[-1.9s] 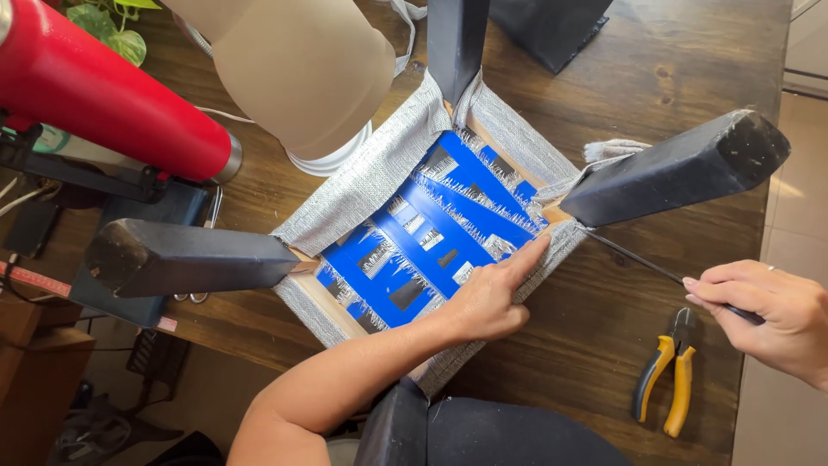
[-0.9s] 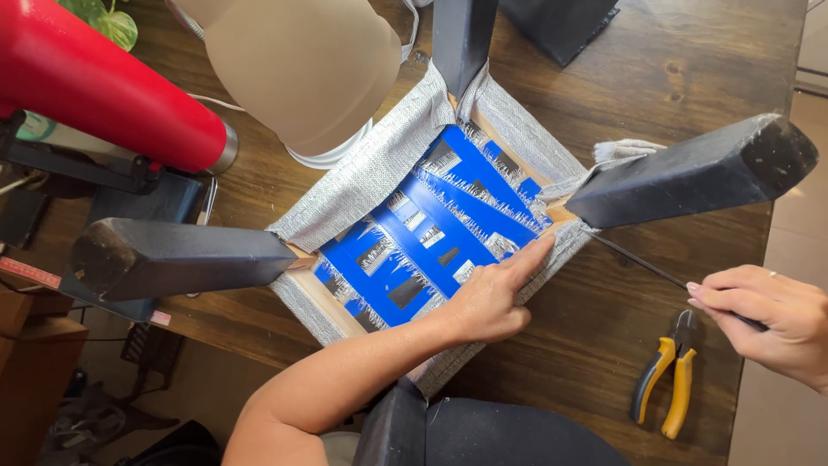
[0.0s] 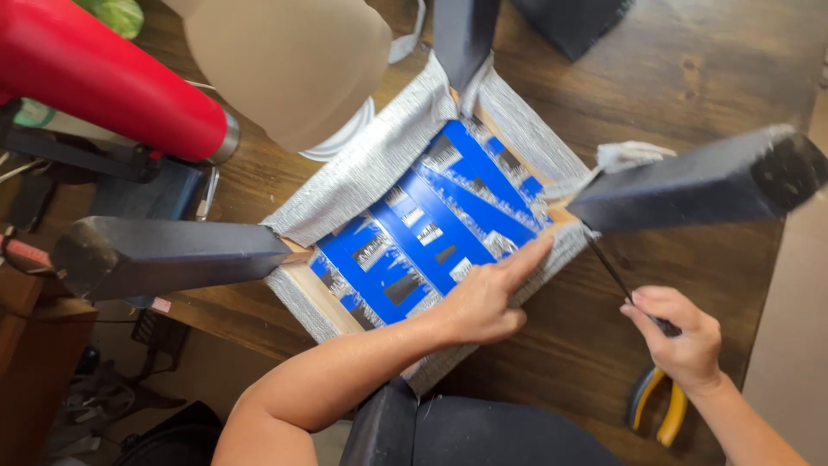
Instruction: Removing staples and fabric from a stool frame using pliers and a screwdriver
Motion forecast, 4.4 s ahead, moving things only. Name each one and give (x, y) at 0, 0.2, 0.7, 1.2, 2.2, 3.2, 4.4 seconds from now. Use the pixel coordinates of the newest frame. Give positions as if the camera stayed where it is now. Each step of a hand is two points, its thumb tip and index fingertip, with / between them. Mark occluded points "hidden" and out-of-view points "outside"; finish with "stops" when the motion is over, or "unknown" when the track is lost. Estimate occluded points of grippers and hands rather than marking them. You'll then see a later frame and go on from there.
long screwdriver with black handle: (627, 293) (647, 301) (682, 305) (624, 318) (679, 305) (669, 300) (656, 308)
left hand: (509, 313)/(551, 238) (509, 313)/(550, 239) (510, 312)/(548, 238) (507, 311)/(548, 234) (533, 303)/(554, 228) (525, 297)/(552, 222) (522, 298)/(549, 224)
right hand: (626, 312)/(638, 310) (650, 326)/(659, 317) (700, 328)/(694, 315) (628, 351)/(628, 334) (705, 332)/(693, 313) (710, 350)/(677, 299) (687, 357)/(665, 316)

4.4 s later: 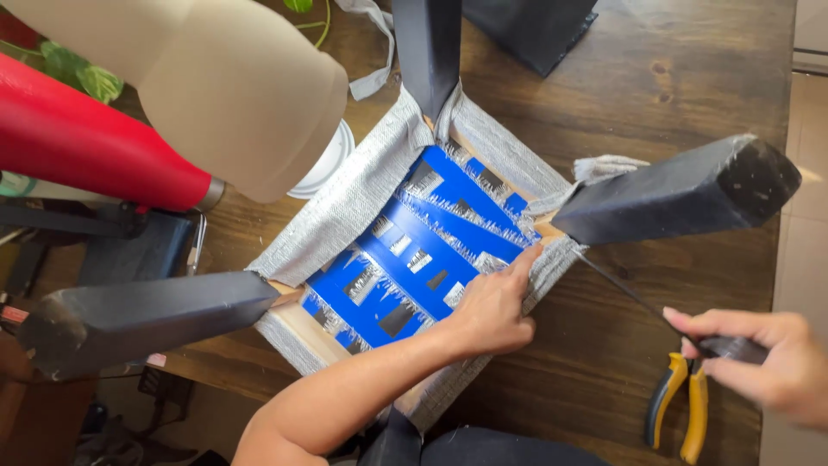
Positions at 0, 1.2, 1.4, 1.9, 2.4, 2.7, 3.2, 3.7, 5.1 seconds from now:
long screwdriver with black handle: (662, 317) (672, 299) (651, 326) (662, 315) (644, 330) (663, 321) (668, 310) (654, 320) (656, 319)
left hand: (521, 321)/(540, 242) (523, 319)/(542, 239) (525, 318)/(542, 239) (524, 320)/(544, 241) (528, 317)/(546, 237) (529, 317)/(549, 238) (543, 314)/(556, 234) (530, 315)/(555, 233) (533, 318)/(555, 235)
right hand: (701, 366)/(673, 325) (737, 351)/(675, 305) (700, 378)/(660, 329) (708, 366)/(668, 321) (685, 364)/(661, 333) (700, 356)/(683, 322) (708, 340)/(686, 310) (682, 360)/(661, 322) (690, 348)/(674, 327)

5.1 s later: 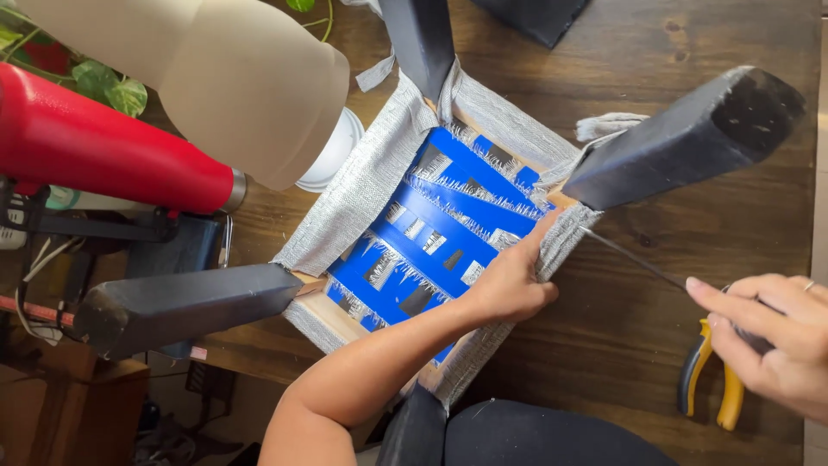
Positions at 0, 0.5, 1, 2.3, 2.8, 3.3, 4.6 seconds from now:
long screwdriver with black handle: (679, 283) (684, 286) (681, 263) (639, 312) (635, 322) (627, 268) (627, 268)
yellow-handled cutting pliers: (714, 352) (714, 352) (714, 352) (714, 352) (714, 352) (709, 350) (600, 287)
left hand: (548, 290)/(565, 206) (564, 241)/(567, 209) (565, 277)/(564, 206) (563, 246)/(563, 223) (556, 254)/(563, 224) (552, 255)/(563, 225) (554, 257)/(541, 238)
right hand: (716, 308)/(696, 288) (725, 310)/(697, 287) (720, 306)/(700, 290) (630, 324)/(647, 304) (633, 319)/(644, 309) (671, 339)/(706, 381) (568, 333)/(589, 289)

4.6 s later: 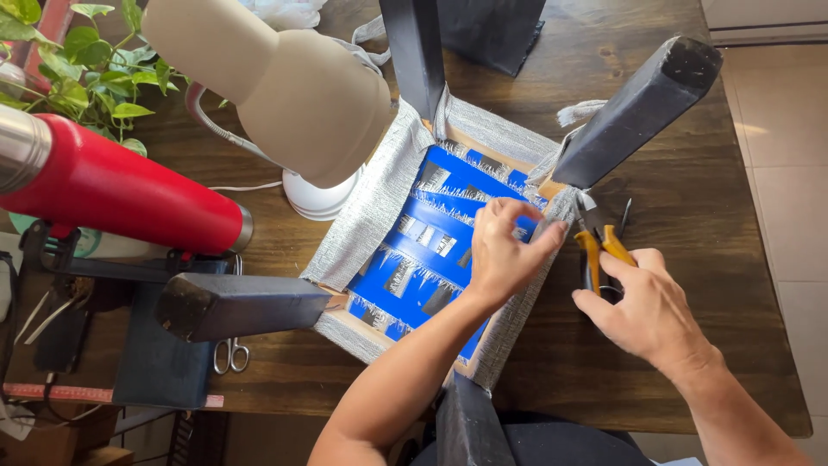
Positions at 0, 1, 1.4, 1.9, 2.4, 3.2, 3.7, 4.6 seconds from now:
yellow-handled cutting pliers: (600, 249) (585, 245) (585, 242) (592, 246) (587, 245) (586, 253) (588, 246) (592, 264)
left hand: (557, 227)/(541, 217) (569, 230)/(552, 261) (573, 234)/(545, 259) (559, 240)/(546, 218) (559, 239)/(556, 212) (555, 238)/(550, 210) (556, 237)/(551, 211) (549, 227)/(555, 214)
right hand: (583, 295)/(590, 258) (607, 271)/(587, 256) (596, 248)/(561, 256) (588, 273)/(572, 277) (591, 272)/(558, 285) (598, 269)/(549, 284) (602, 253)/(546, 280) (604, 276)/(565, 295)

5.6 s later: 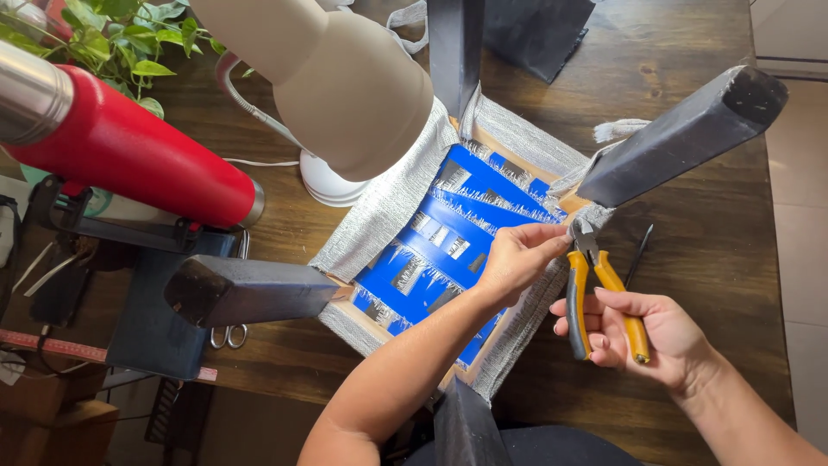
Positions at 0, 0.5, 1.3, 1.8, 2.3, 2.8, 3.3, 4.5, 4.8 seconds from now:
yellow-handled cutting pliers: (594, 274) (592, 277) (597, 280) (607, 273) (598, 280) (609, 286) (616, 289) (604, 269) (594, 267)
left hand: (569, 238)/(570, 233) (569, 245)/(570, 230) (564, 248)/(578, 234) (563, 236)/(564, 214) (561, 244)/(560, 247) (563, 250)/(557, 262) (355, 301)/(353, 293) (575, 220)/(569, 235) (572, 222)/(577, 216)
right hand: (598, 295)/(554, 311) (600, 293)/(566, 313) (597, 325)/(587, 322) (619, 316)/(639, 283) (619, 330)/(629, 268) (621, 319)/(641, 258) (628, 312)/(588, 313) (616, 285)/(569, 284) (611, 286)/(553, 279)

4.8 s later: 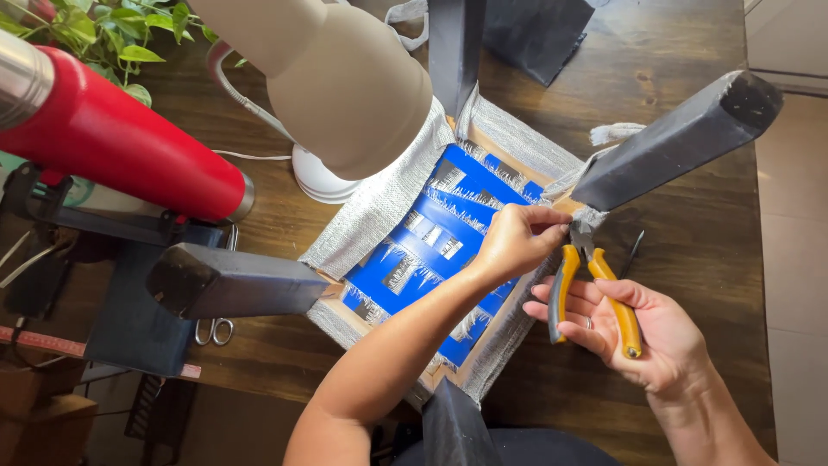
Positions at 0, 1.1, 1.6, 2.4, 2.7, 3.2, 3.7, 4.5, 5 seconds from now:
yellow-handled cutting pliers: (585, 273) (599, 281) (595, 275) (596, 283) (593, 279) (587, 277) (594, 277) (598, 284) (596, 275)
left hand: (564, 228)/(570, 221) (561, 243)/(572, 229) (561, 243)/(577, 221) (564, 249)/(577, 229) (561, 248)/(575, 220) (558, 248)/(575, 231) (554, 252)/(575, 232) (553, 254)/(572, 236) (548, 255)/(554, 254)
right hand: (601, 293)/(545, 284) (600, 296)/(573, 304) (604, 277)/(566, 279) (601, 288)/(554, 312) (598, 289)/(548, 307) (595, 283)/(543, 300) (595, 277)/(567, 294) (598, 309)/(577, 307) (609, 285)/(560, 285)

